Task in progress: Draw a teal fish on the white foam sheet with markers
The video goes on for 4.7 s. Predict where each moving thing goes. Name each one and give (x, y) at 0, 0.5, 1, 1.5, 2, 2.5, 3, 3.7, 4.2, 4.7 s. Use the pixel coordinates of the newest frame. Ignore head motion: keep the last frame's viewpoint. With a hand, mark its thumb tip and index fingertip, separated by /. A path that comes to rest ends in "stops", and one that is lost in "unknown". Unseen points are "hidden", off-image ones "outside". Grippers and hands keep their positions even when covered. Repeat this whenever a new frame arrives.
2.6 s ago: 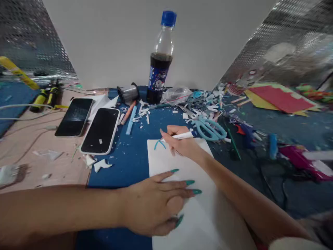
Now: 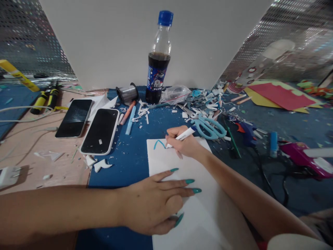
white marker with blue end: (182, 136) (179, 135) (177, 135) (176, 136) (175, 138) (176, 137) (175, 140) (181, 135) (176, 139) (174, 141)
right hand: (164, 139)/(179, 142) (160, 128)/(175, 139) (157, 129)/(174, 140) (157, 129)/(174, 140) (156, 133)/(172, 144) (156, 131)/(172, 143) (155, 138)/(171, 146) (160, 130)/(175, 140) (153, 137)/(173, 146) (153, 140)/(170, 147)

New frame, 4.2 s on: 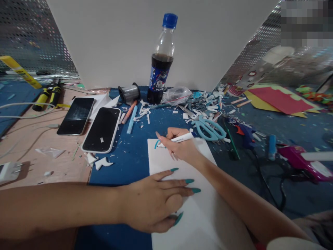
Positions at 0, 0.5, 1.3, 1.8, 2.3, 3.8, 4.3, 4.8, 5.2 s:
white marker with blue end: (177, 140) (174, 141) (175, 142) (176, 142) (177, 142) (185, 139) (179, 140) (177, 143) (178, 143)
right hand: (155, 136)/(173, 146) (154, 140)/(170, 147) (155, 141)/(171, 147) (156, 141)/(173, 148) (160, 140)/(176, 147) (165, 135)/(182, 144) (161, 134)/(175, 145) (158, 141)/(173, 149) (160, 140)/(175, 149)

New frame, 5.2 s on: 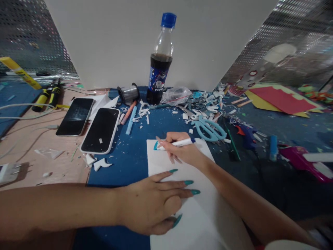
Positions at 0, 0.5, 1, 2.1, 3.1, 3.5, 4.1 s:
right hand: (159, 141)/(174, 149) (162, 135)/(178, 146) (161, 137)/(174, 146) (162, 134)/(177, 146) (165, 138)/(181, 146) (163, 140)/(178, 147) (164, 136)/(180, 145)

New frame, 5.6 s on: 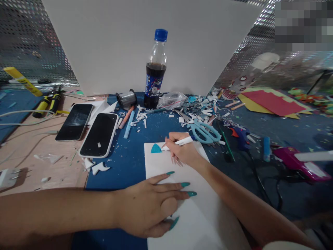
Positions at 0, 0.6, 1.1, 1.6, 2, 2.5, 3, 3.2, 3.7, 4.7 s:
white marker with blue end: (179, 143) (173, 136) (171, 137) (171, 137) (173, 137) (173, 137) (174, 137) (175, 136) (177, 136) (177, 142)
right hand: (162, 139)/(175, 148) (153, 133)/(169, 142) (153, 134)/(168, 144) (153, 133)/(170, 142) (154, 133)/(172, 142) (157, 136)/(172, 141) (160, 140)/(174, 143) (158, 133)/(172, 142) (159, 130)/(172, 142) (161, 140)/(177, 145)

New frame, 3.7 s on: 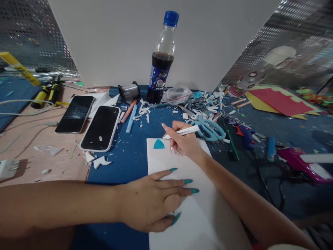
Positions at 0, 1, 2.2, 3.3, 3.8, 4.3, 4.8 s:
white marker with blue end: (182, 132) (182, 138) (183, 138) (183, 138) (182, 137) (176, 140) (174, 141)
right hand: (163, 126)/(177, 138) (165, 135)/(182, 142) (166, 135)/(183, 142) (165, 136)/(183, 142) (164, 133)/(181, 142) (158, 132)/(172, 146) (155, 135)/(170, 147)

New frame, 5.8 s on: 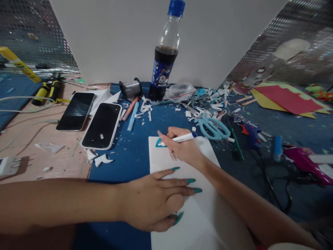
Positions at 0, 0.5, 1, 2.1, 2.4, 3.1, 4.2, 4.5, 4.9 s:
white marker with blue end: (178, 140) (179, 139) (179, 140) (178, 140) (177, 141) (179, 140) (183, 135) (181, 135) (180, 136)
right hand: (158, 134)/(174, 147) (159, 132)/(176, 146) (159, 134)/(176, 146) (160, 135)/(176, 146) (158, 137)/(174, 146) (159, 136)/(176, 146) (165, 130)/(180, 141) (164, 129)/(177, 141) (162, 132)/(176, 143)

